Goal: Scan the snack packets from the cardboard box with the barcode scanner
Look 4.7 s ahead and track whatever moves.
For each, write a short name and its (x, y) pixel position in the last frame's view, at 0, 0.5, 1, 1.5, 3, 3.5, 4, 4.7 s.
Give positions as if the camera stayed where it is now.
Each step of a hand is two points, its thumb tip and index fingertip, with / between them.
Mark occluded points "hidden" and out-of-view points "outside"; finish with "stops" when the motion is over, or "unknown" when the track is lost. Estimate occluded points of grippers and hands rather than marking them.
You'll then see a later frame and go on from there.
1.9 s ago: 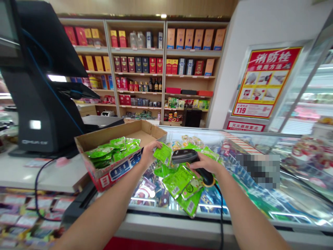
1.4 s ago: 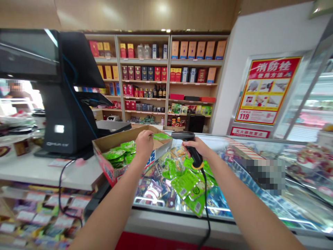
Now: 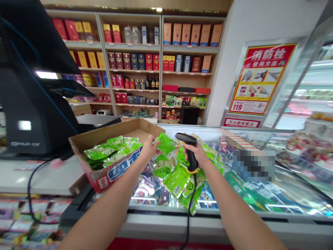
black barcode scanner: (190, 149) (191, 149) (190, 150) (184, 148) (189, 148) (186, 155) stops
green snack packet: (165, 144) (165, 139) (164, 139) (156, 132) hidden hidden hidden hidden
green snack packet: (162, 170) (162, 170) (162, 170) (162, 170) (162, 149) (152, 147) (154, 147) (157, 146)
left hand: (161, 142)/(157, 142) (160, 142)/(157, 140) (159, 142)/(157, 140) (153, 137)/(150, 136) (156, 143)/(158, 145) (160, 151)/(159, 149) (162, 152)/(161, 150) (161, 147)/(160, 146)
right hand: (184, 145)/(184, 148) (184, 145)/(185, 150) (183, 146)/(185, 153) (177, 144)/(178, 147) (183, 143)/(183, 146) (180, 154)/(178, 155) (179, 154)/(180, 158) (180, 150)/(178, 151)

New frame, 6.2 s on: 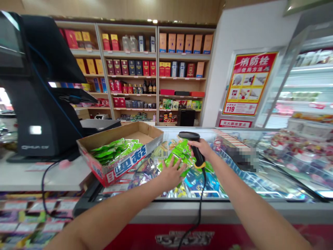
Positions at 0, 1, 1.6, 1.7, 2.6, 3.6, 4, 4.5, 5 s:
black barcode scanner: (195, 147) (183, 148) (183, 148) (184, 147) (182, 147) (159, 136) (168, 139) (188, 142) (187, 145)
green snack packet: hidden (163, 160) (163, 154) (163, 144) (159, 140) (120, 133) hidden hidden hidden
green snack packet: hidden hidden hidden hidden hidden hidden hidden (171, 154) (166, 145)
left hand: (185, 178)/(188, 165) (165, 155)/(164, 150) (165, 150)/(160, 145) (162, 143)/(158, 140) (159, 142)/(156, 141) (122, 133)/(119, 131) (137, 132)/(137, 131) (171, 148)/(169, 152) (157, 142)/(157, 143)
right hand: (187, 143)/(190, 146) (177, 144)/(178, 148) (178, 144)/(177, 147) (179, 143)/(178, 146) (176, 146)/(179, 151) (152, 134)/(155, 138) (161, 136)/(163, 139) (182, 138)/(183, 141) (181, 142)/(183, 147)

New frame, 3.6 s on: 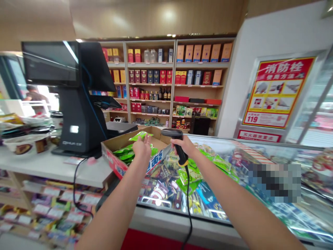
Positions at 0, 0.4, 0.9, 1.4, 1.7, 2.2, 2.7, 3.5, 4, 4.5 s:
black barcode scanner: (178, 144) (186, 147) (206, 153) (205, 156) (205, 159) (204, 160) (201, 158) (186, 152) (202, 153) (206, 157)
green snack packet: hidden hidden (186, 164) (182, 153) (182, 149) (182, 149) (177, 143) hidden hidden hidden
green snack packet: hidden hidden hidden (186, 180) (186, 180) (186, 180) (186, 180) (186, 180) (189, 179) (180, 158)
left hand: (142, 138)/(139, 135) (155, 138)/(155, 137) (187, 156)/(184, 161) (173, 149)/(173, 150) (172, 146)/(172, 147) (172, 146)/(172, 148) (167, 143)/(167, 143) (159, 141)/(159, 139) (198, 186)/(188, 166) (181, 153)/(183, 156)
right hand: (171, 141)/(173, 145) (180, 144)/(181, 148) (200, 148)/(200, 151) (199, 153)/(201, 158) (197, 156)/(200, 161) (197, 156)/(200, 162) (193, 154)/(196, 160) (179, 149)/(181, 154) (196, 149)/(196, 153) (199, 153)/(200, 157)

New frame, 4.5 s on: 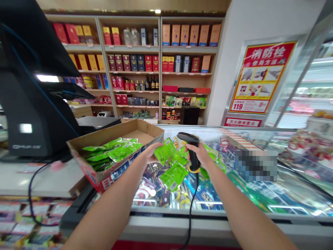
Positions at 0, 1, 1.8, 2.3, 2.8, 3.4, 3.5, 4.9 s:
black barcode scanner: (192, 149) (190, 153) (176, 142) (165, 145) (187, 145) (192, 148) (192, 150) (182, 150)
green snack packet: (165, 151) (168, 149) (142, 128) (130, 141) (116, 155) stops
green snack packet: (174, 176) (174, 176) (174, 176) (174, 176) (173, 176) (163, 143) (165, 143) (154, 136)
left hand: (166, 146)/(169, 149) (170, 152)/(167, 150) (143, 129)/(142, 127) (126, 139)/(123, 124) (174, 177)/(169, 168) (169, 148)/(164, 146) (170, 150)/(164, 143) (162, 139)/(154, 135)
right hand: (185, 145)/(186, 149) (182, 154)/(185, 157) (167, 140)/(170, 146) (156, 143)/(159, 147) (180, 141)/(181, 145) (186, 145)/(186, 147) (185, 147)/(185, 149) (175, 148)/(177, 153)

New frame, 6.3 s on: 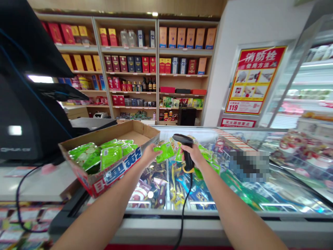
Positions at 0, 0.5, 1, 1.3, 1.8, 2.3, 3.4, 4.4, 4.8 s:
black barcode scanner: (187, 149) (186, 152) (186, 152) (185, 153) (167, 142) (160, 149) (180, 157) (182, 149) (184, 149)
red cardboard box: (110, 156) (110, 156) (110, 156) (110, 156) (110, 156) (110, 156) (105, 152) stops
green snack packet: (165, 151) (161, 145) (162, 145) (162, 145) (132, 127) hidden hidden hidden hidden
green snack packet: hidden hidden hidden hidden hidden hidden (166, 156) (156, 139) (159, 140)
green snack packet: hidden hidden hidden hidden hidden hidden (168, 167) (167, 187) (167, 187)
left hand: (165, 153)/(160, 149) (159, 146)/(157, 143) (157, 145)/(156, 143) (158, 145)/(156, 143) (134, 131)/(129, 130) (123, 134)/(120, 138) (160, 164)/(168, 154) (153, 139)/(154, 140) (155, 140)/(155, 144)
right hand: (180, 146)/(181, 150) (179, 149)/(182, 155) (179, 150)/(181, 156) (178, 150)/(180, 155) (160, 140)/(163, 145) (150, 147)/(155, 152) (177, 153)/(175, 155) (176, 146)/(175, 148) (177, 147)/(178, 151)

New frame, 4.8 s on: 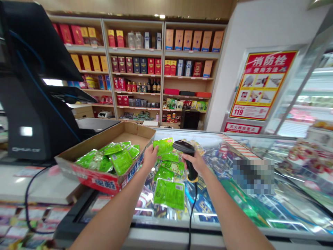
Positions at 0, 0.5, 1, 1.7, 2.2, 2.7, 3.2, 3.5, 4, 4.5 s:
black barcode scanner: (189, 157) (186, 157) (159, 146) (188, 155) (190, 160) (190, 162) (189, 162) (189, 163) (173, 155) (155, 156)
green snack packet: (170, 194) (170, 194) (170, 194) (174, 196) (170, 193) (162, 150) (161, 150) (161, 150) (148, 138) hidden
left hand: (159, 146)/(159, 149) (158, 145)/(157, 149) (128, 136)/(125, 140) (170, 205)/(168, 183) (164, 199)/(162, 178) (164, 149)/(159, 147) (162, 152)/(158, 149) (162, 151)/(158, 149) (144, 141)/(143, 138) (107, 141)/(96, 129)
right hand: (182, 155)/(182, 159) (180, 153)/(180, 158) (148, 143)/(151, 146) (182, 149)/(182, 152) (185, 156)/(183, 157) (186, 157)/(184, 158) (182, 159)/(183, 164) (183, 159)/(183, 163) (166, 152)/(168, 154) (145, 152)/(148, 154)

